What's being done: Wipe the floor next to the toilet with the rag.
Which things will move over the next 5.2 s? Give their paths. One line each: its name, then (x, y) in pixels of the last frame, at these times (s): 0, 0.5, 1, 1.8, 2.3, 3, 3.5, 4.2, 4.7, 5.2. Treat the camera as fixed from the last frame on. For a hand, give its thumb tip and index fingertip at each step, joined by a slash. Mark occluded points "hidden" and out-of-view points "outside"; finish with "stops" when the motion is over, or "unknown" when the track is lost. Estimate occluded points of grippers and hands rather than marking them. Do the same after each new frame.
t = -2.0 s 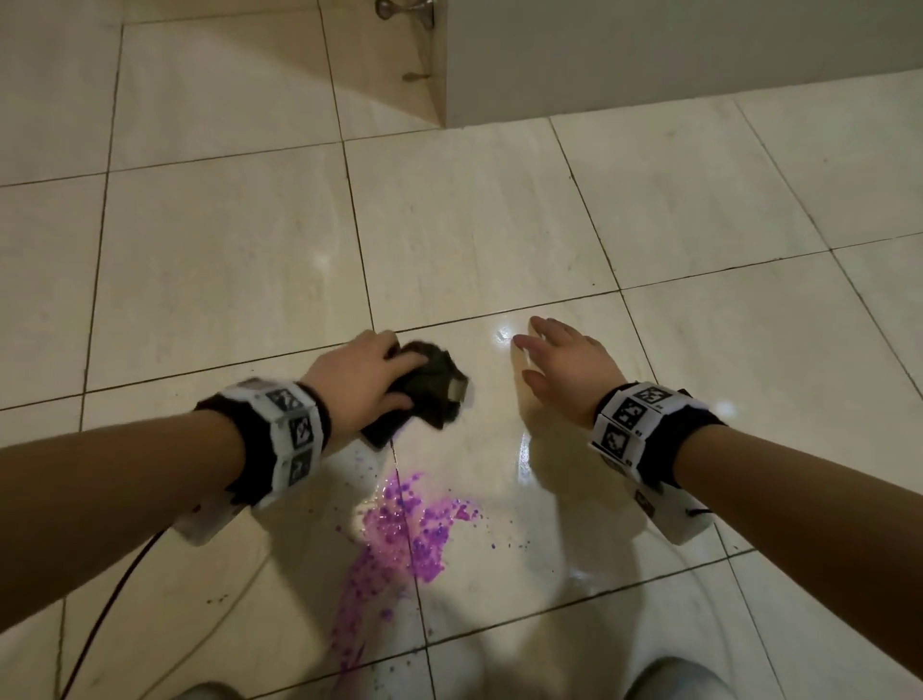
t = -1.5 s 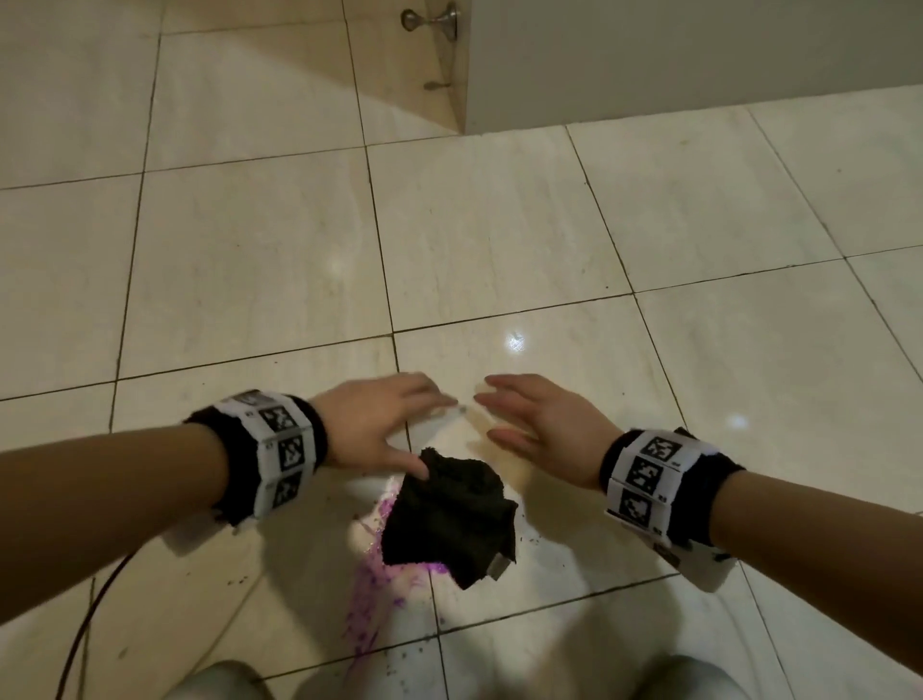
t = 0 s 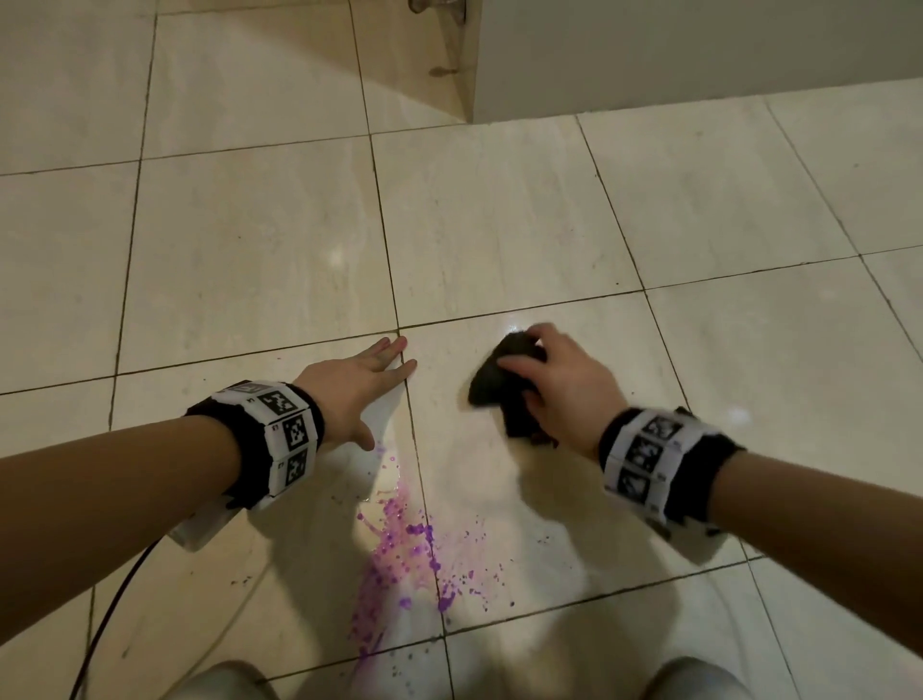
dark rag: (512, 384) (461, 557) (543, 435) (596, 396) (583, 411) (534, 358) (534, 361) (484, 511) (494, 548) (521, 552)
left hand: (375, 437)/(418, 351) (391, 445)/(417, 350) (436, 429)/(435, 333) (478, 419)/(490, 314) (474, 409)/(508, 318) (411, 452)/(426, 354) (411, 455)/(427, 351) (388, 489)/(409, 397) (323, 555)/(331, 415) (326, 552)/(326, 426)
right hand: (527, 413)/(501, 373) (489, 612)/(456, 559) (568, 478)/(548, 434) (604, 415)/(598, 373) (597, 427)/(589, 390) (551, 359)/(545, 333) (553, 348)/(548, 330) (501, 507)/(484, 470) (506, 559)/(499, 511) (532, 576)/(531, 516)

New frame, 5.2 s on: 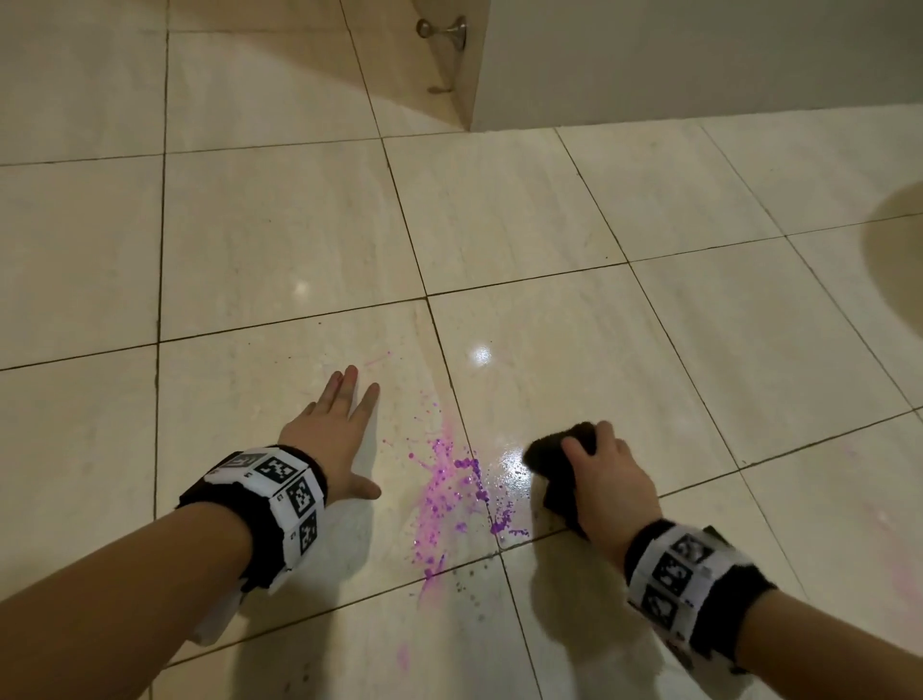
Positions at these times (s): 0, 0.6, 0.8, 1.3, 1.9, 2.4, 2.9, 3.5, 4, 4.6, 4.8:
dark rag: (562, 468) (462, 355) (456, 359) (453, 304) (347, 397) (255, 486) (250, 394) (216, 338) (164, 472) (216, 507) (255, 505)
left hand: (384, 489)/(374, 377) (232, 506)/(262, 382) (227, 494)/(230, 372) (224, 495)/(229, 368) (226, 490)/(180, 368) (134, 530)/(136, 386) (131, 527)/(136, 385) (134, 522)/(129, 384) (138, 519)/(120, 395) (147, 567)/(146, 422) (200, 568)/(206, 419)
right hand: (573, 490)/(564, 444) (485, 373)/(458, 331) (465, 376)/(461, 335) (461, 315)/(454, 284) (360, 409)/(336, 378) (268, 509)/(247, 474) (277, 418)/(250, 382) (246, 365)/(215, 320) (198, 496)/(153, 472) (253, 533)/(207, 505) (288, 536)/(253, 503)

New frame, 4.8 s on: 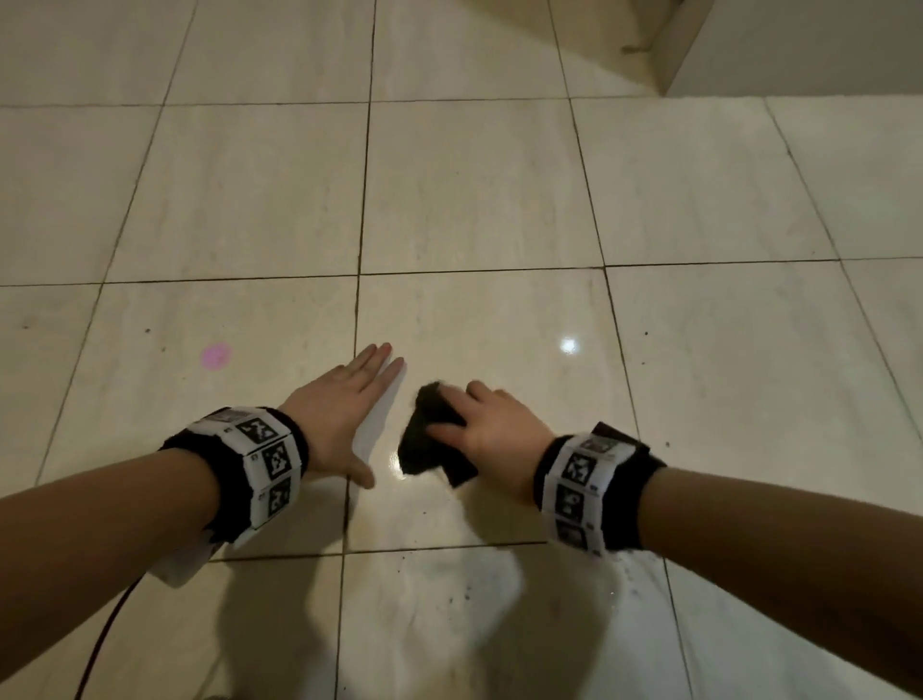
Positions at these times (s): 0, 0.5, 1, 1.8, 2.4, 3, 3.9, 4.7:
dark rag: (434, 434) (527, 368) (524, 438) (659, 325) (574, 527) (604, 559) (555, 534) (476, 386)
left hand: (381, 478)/(397, 349) (414, 473)/(436, 350) (419, 475)/(447, 352) (468, 481)/(490, 364) (466, 482)/(490, 367) (467, 481)/(490, 365) (411, 456)/(459, 382) (466, 415)/(497, 344)
right hand: (460, 468)/(432, 433) (546, 386)/(512, 343) (549, 469)/(521, 433) (675, 348)/(660, 304) (618, 575)/(575, 537) (638, 588)/(612, 571) (591, 565)/(561, 548) (534, 375)/(510, 333)

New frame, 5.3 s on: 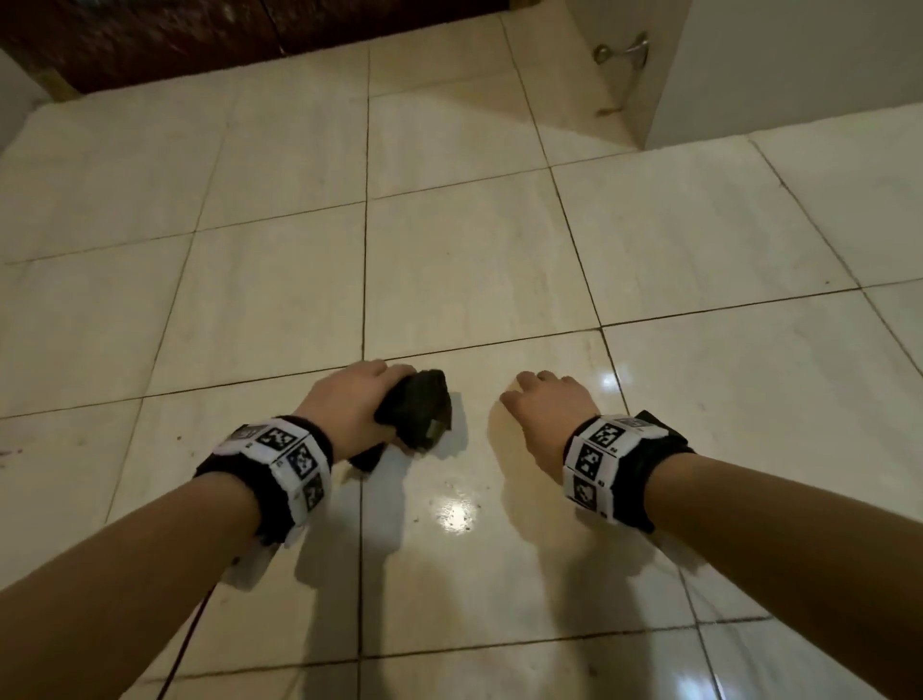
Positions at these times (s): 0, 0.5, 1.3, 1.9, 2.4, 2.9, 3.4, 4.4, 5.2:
dark rag: (412, 413) (281, 388) (328, 362) (314, 579) (189, 391) (207, 534) (157, 514) (208, 594) (345, 429)
left hand: (404, 427)/(420, 374) (258, 393)/(284, 336) (314, 371)/(318, 336) (258, 600)/(301, 578) (176, 409)/(192, 368) (173, 587)/(213, 533) (111, 581)/(151, 504) (164, 616)/(226, 563) (172, 588)/(198, 450)
right hand: (536, 427)/(510, 400) (384, 499)/(392, 446) (409, 476)/(412, 433) (410, 482)/(410, 448) (350, 474)/(346, 435) (349, 465)/(348, 437) (350, 474)/(352, 444) (259, 556)/(266, 524) (351, 447)/(347, 398)

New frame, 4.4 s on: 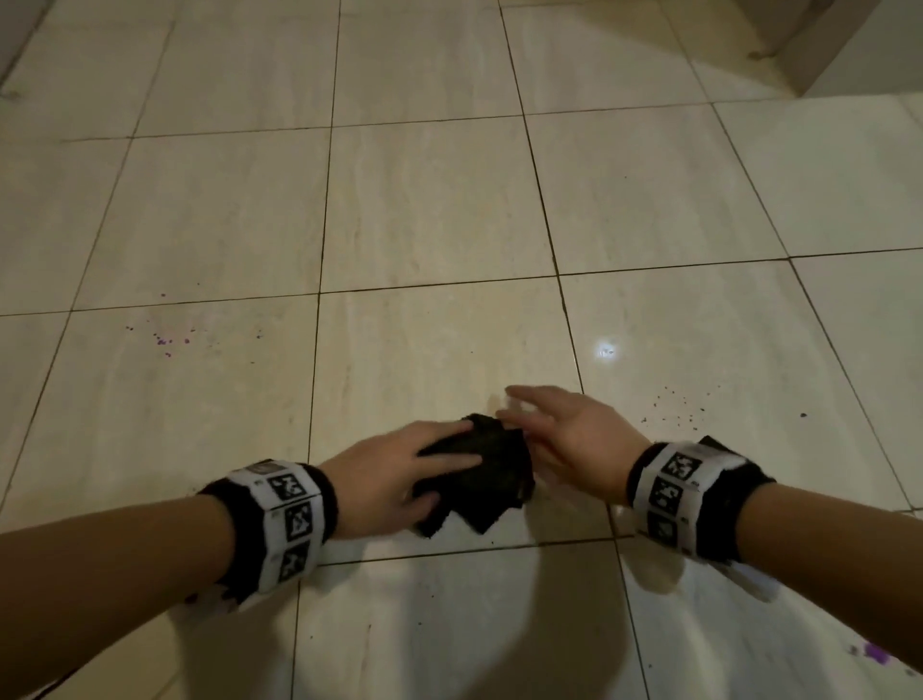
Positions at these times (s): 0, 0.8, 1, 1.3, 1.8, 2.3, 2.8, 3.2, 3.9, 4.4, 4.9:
dark rag: (479, 472) (559, 333) (480, 480) (485, 434) (505, 431) (577, 510) (610, 491) (752, 371) (816, 370) (679, 498) (500, 550)
left hand: (445, 489)/(484, 446) (397, 475)/(401, 346) (397, 474)/(399, 345) (398, 474)/(400, 345) (438, 432)/(434, 330) (499, 472)/(517, 366) (501, 470)/(518, 363) (501, 472)/(518, 364) (501, 473)/(517, 364) (500, 471)/(516, 365) (412, 480)/(424, 368)
right hand: (525, 439)/(506, 415) (571, 349)/(559, 303) (519, 524)/(489, 481) (526, 508)/(490, 446) (531, 471)/(499, 420) (598, 542)/(564, 496) (643, 535)/(606, 477) (766, 388)/(748, 338) (824, 388)/(815, 343) (709, 551)/(664, 488) (536, 609)/(503, 552)

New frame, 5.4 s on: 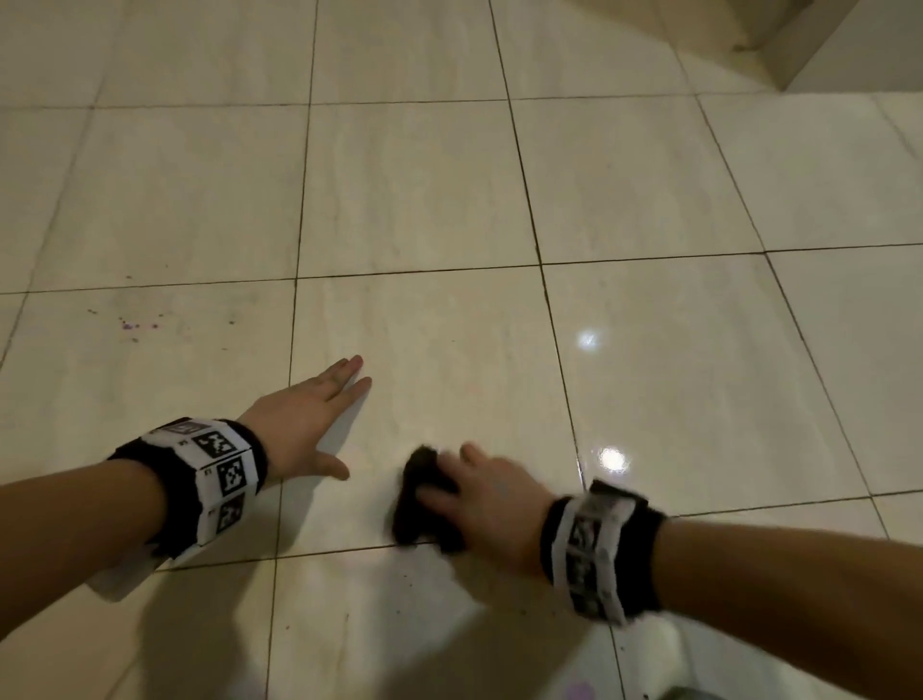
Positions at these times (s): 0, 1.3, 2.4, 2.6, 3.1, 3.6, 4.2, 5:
dark rag: (425, 502) (408, 458) (63, 278) (19, 266) (57, 198) (138, 238) (211, 448) (112, 313)
left hand: (360, 468)/(371, 365) (361, 488)/(394, 432) (45, 308)/(18, 252) outside (34, 236)/(7, 167) (124, 255)/(138, 215) (134, 490)/(192, 453) (103, 318)/(130, 285)
right hand: (465, 564)/(440, 513) (443, 365)/(435, 345) (325, 392)/(300, 342) (271, 409)/(258, 354) (240, 398)/(255, 355) (282, 360)/(281, 315) (280, 354)/(294, 322) (298, 334)/(312, 330)

